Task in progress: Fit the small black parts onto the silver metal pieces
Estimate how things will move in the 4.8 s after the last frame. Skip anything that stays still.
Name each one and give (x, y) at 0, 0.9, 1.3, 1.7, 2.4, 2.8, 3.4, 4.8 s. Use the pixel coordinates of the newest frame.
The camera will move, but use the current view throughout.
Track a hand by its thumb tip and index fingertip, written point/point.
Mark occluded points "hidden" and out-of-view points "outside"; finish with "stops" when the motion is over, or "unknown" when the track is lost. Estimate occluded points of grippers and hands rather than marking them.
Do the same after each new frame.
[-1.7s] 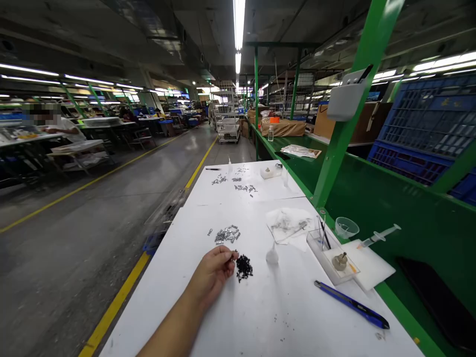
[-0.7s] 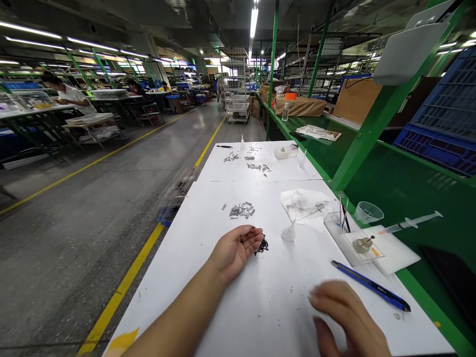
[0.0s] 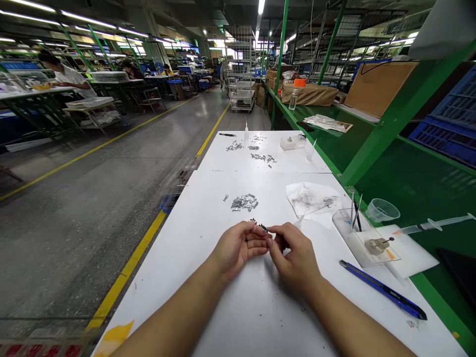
small silver metal piece: (266, 231) (268, 235) (268, 235) (268, 235) (268, 236) (267, 237) (287, 266) (285, 261)
left hand: (255, 225)/(264, 233) (257, 223)/(267, 236) (258, 224)/(266, 236) (259, 224)/(266, 237) (260, 225)/(266, 238) (259, 225)/(268, 239) (232, 232)/(243, 229) (247, 219)/(248, 224)
right hand: (273, 242)/(267, 233) (273, 240)/(268, 234) (274, 241)/(268, 235) (274, 242)/(268, 235) (274, 242)/(266, 237) (275, 241)/(266, 239) (293, 266)/(285, 268) (294, 262)/(285, 265)

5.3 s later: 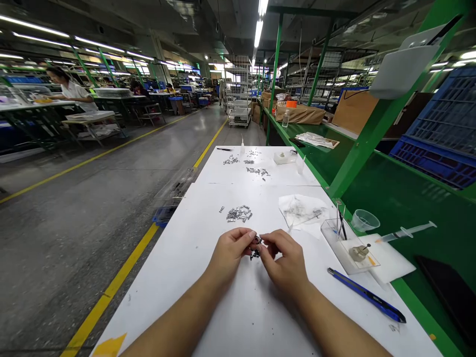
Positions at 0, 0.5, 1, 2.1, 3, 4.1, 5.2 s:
small silver metal piece: (260, 239) (261, 240) (261, 240) (291, 236) (284, 241) stops
left hand: (256, 231)/(257, 238) (260, 236)/(262, 243) (253, 232)/(257, 238) (233, 234)/(233, 240) (259, 251)/(266, 249) (265, 253)/(266, 250) (262, 250)/(263, 248)
right hand: (262, 244)/(258, 240) (265, 244)/(261, 245) (267, 244)/(262, 244) (296, 241)/(294, 242) (289, 245)/(287, 246) stops

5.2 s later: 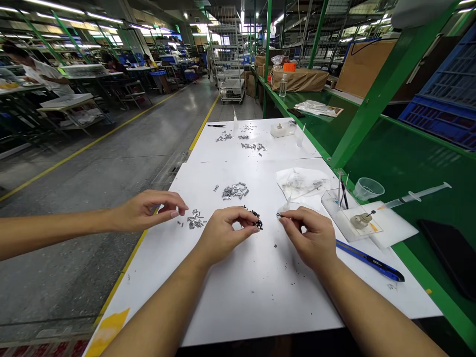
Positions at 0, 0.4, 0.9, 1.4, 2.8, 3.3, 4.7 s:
small silver metal piece: (279, 215) (278, 215) (281, 215) (280, 215) (267, 230) (267, 230) (269, 226)
small black part: (259, 227) (257, 227) (261, 234) (264, 241) (265, 230) (266, 229) (267, 225)
left hand: (257, 227)/(258, 224) (256, 225)/(259, 226) (261, 215)/(274, 220) (261, 241)/(265, 244) (263, 229)/(268, 229) (264, 230)/(269, 229) (263, 228)/(271, 226)
right hand: (285, 219)/(281, 219) (284, 219)/(280, 219) (285, 219)/(282, 219) (284, 219)/(281, 219) (271, 230)/(266, 235) (270, 231)/(267, 236) (271, 228)/(267, 230)

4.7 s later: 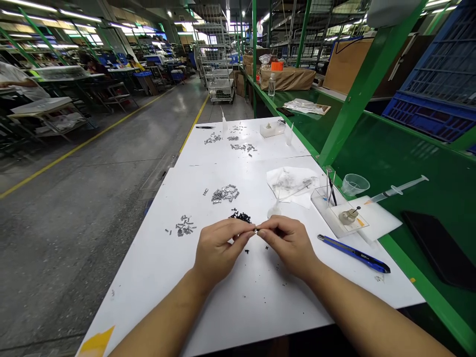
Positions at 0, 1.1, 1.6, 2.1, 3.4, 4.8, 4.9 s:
small silver metal piece: (257, 230) (258, 230) (256, 236) (256, 233) (289, 266) (294, 263) (293, 263)
small black part: (255, 229) (256, 230) (255, 236) (255, 233) (288, 266) hidden hidden
left hand: (252, 232)/(258, 230) (253, 232)/(258, 231) (251, 235)/(253, 243) (254, 233)/(250, 240) (282, 271)/(293, 267) (258, 247)/(261, 249) (255, 247)/(257, 247)
right hand: (260, 232)/(255, 234) (259, 232)/(259, 236) (256, 238)/(259, 245) (258, 235)/(261, 243) (291, 266)/(288, 277) (300, 263)/(297, 269) (300, 264)/(296, 270)

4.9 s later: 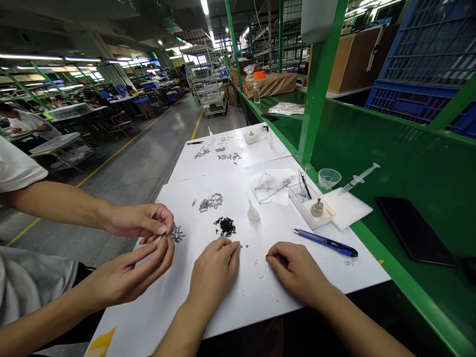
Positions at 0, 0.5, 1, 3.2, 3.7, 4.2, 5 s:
small silver metal piece: (266, 259) (264, 263) (265, 258) (262, 341) (259, 341) (256, 341) (264, 327)
left hand: (234, 248)/(239, 248) (216, 242)/(217, 229) (206, 284)/(217, 272) (260, 351)/(256, 346) outside outside (261, 324)/(259, 341)

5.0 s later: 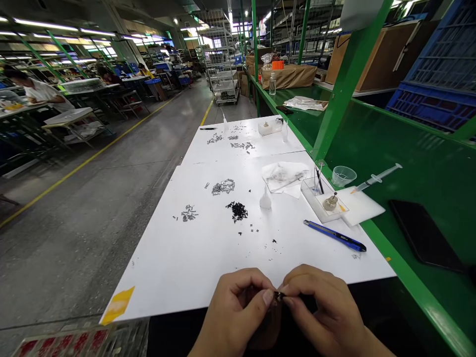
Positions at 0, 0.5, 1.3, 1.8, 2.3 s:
small silver metal piece: (280, 295) (279, 291) (283, 291) (282, 292) (282, 280)
small black part: (277, 295) (279, 292) (282, 291) (281, 292) (281, 281)
left hand: (278, 291)/(273, 306) (277, 293)/(276, 308) (281, 285)/(277, 300) (281, 285)/(275, 301) (282, 278)/(283, 294)
right hand: (291, 298)/(285, 301) (293, 297)/(283, 298) (291, 291)/(289, 299) (290, 293)/(287, 299) (286, 282)/(286, 292)

